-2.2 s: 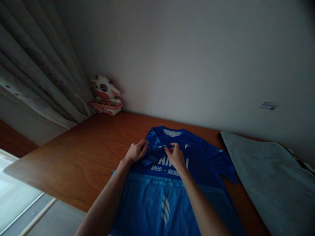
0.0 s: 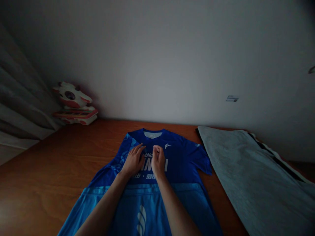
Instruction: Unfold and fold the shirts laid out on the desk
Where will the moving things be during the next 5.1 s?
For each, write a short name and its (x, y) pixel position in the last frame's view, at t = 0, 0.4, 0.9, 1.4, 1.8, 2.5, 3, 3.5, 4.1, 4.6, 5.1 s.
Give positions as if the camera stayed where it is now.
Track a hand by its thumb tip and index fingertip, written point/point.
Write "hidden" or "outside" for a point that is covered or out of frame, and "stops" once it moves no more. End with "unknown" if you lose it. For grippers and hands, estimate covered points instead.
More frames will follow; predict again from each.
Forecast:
blue marathon T-shirt: (146, 185) (146, 185) (147, 185) (147, 187) (148, 187) (150, 189) (150, 188) (149, 190) (155, 194) (156, 195) (157, 199)
left hand: (142, 154)/(146, 147) (142, 154)/(145, 148) (143, 155)/(145, 148) (143, 154)/(145, 148) (143, 154)/(145, 148) (158, 149)/(158, 146) (158, 148)/(162, 145) (167, 160)/(170, 154) (116, 182)/(120, 171) (105, 192)/(106, 187) (101, 191)/(95, 190)
right hand: (155, 148)/(154, 147) (173, 143)/(172, 143) (202, 150)/(203, 150) (173, 150)/(175, 142) (181, 165)/(180, 159) (180, 168)/(179, 166) (183, 171)/(179, 163) (174, 169)/(180, 161) (188, 175)/(191, 168) (212, 204)/(211, 196) (221, 217)/(224, 217)

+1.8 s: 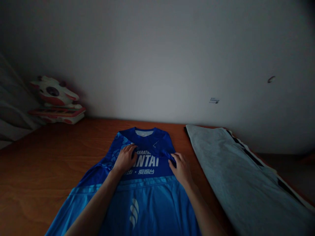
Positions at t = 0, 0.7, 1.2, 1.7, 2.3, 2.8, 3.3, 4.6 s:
blue marathon T-shirt: (140, 182) (143, 184) (142, 183) (142, 185) (147, 188) (148, 189) (149, 192) (152, 199)
left hand: (135, 152)/(137, 147) (150, 147)/(149, 144) (150, 145)/(153, 143) (158, 156)/(161, 151) (108, 180)/(112, 170) (97, 190)/(97, 186) (93, 189)/(86, 189) (99, 162)/(99, 160)
right hand: (171, 160)/(171, 155) (170, 163)/(169, 161) (173, 165)/(170, 159) (165, 164)/(170, 156) (177, 168)/(180, 162) (197, 191)/(197, 185) (204, 200)/(207, 200) (201, 165)/(200, 166)

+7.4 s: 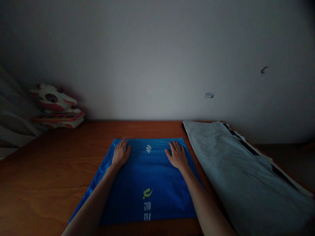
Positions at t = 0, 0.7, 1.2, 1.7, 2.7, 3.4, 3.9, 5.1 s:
blue marathon T-shirt: (148, 179) (149, 187) (166, 181) (232, 155) (234, 166) stops
left hand: (128, 146)/(128, 140) (125, 152)/(125, 152) (147, 133)/(148, 135) (222, 115)/(222, 106) (125, 180)/(127, 168) (118, 198)/(120, 187) stops
right hand: (166, 150)/(170, 142) (178, 158)/(178, 155) (204, 162)/(199, 156) (283, 170)/(284, 169) (190, 174)/(189, 164) (171, 197)/(170, 185) (171, 198)/(170, 186) (169, 198)/(174, 180)

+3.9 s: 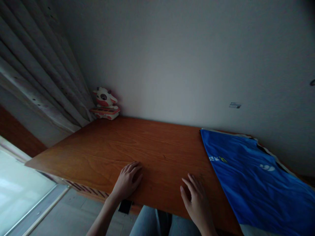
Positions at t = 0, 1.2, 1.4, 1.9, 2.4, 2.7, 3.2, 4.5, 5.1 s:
blue marathon T-shirt: (253, 180) (253, 180) (253, 180) (248, 178) (217, 147) (160, 145) (163, 150) (107, 141) (107, 141)
gray shirt: (253, 231) (253, 231) (253, 231) (253, 231) (253, 231) (253, 231) (253, 231) (253, 231) (258, 189)
left hand: (140, 175)/(142, 168) (140, 175)/(141, 169) (146, 168)/(147, 162) (158, 153)/(160, 153) (155, 144)/(155, 141) (150, 141)/(146, 135) (163, 166)/(162, 144) (150, 147)/(152, 143) (151, 148)/(152, 149)
right hand: (182, 189)/(182, 180) (179, 189)/(185, 177) (187, 183)/(188, 179) (241, 170)/(248, 175) (216, 133)/(213, 130) (177, 131)/(174, 134) (168, 153)/(170, 149) (195, 147)/(195, 146) (245, 167)/(242, 170)

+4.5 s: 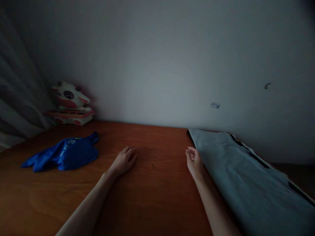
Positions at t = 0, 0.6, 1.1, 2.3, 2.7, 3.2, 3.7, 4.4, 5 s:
gray shirt: (241, 180) (255, 186) (229, 165) (156, 166) (95, 131) (85, 145) stops
black shirt: hidden hidden (210, 153) (210, 153) (210, 153) (210, 153) (210, 153) (255, 182) (173, 146)
left hand: (135, 155)/(137, 150) (137, 156)/(138, 157) (136, 153)/(135, 143) (133, 157)/(134, 143) (88, 118)/(69, 98) (149, 159)/(148, 154) (151, 157)/(151, 153) (151, 157)/(152, 159) (146, 157)/(135, 136)
right hand: (188, 149)/(187, 147) (236, 163)/(233, 167) (191, 127)/(182, 123) (171, 148)/(172, 148) (173, 150)/(178, 148) (175, 149)/(177, 148) (177, 155)/(176, 156) (231, 154)/(230, 156) (172, 114)/(168, 114)

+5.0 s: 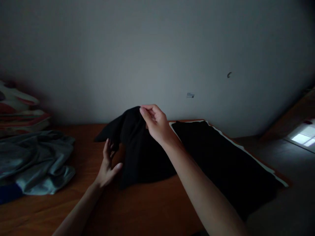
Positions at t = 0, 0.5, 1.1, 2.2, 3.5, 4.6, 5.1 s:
black shirt: (140, 147) (125, 162) (40, 138) (10, 168) stops
black shirt: (224, 161) (224, 161) (224, 161) (224, 161) (231, 156) (132, 167) (132, 163)
left hand: (122, 160)/(107, 139) (133, 166)/(121, 140) (30, 129)/outside (132, 158)/(136, 153) (129, 151)/(127, 151) (141, 178)/(129, 141) (130, 165)/(132, 150)
right hand: (142, 109)/(139, 109) (136, 154)/(134, 156) (157, 145)/(159, 145) (157, 143)/(156, 145) (209, 135)/(207, 134) (138, 153)/(137, 152) unknown

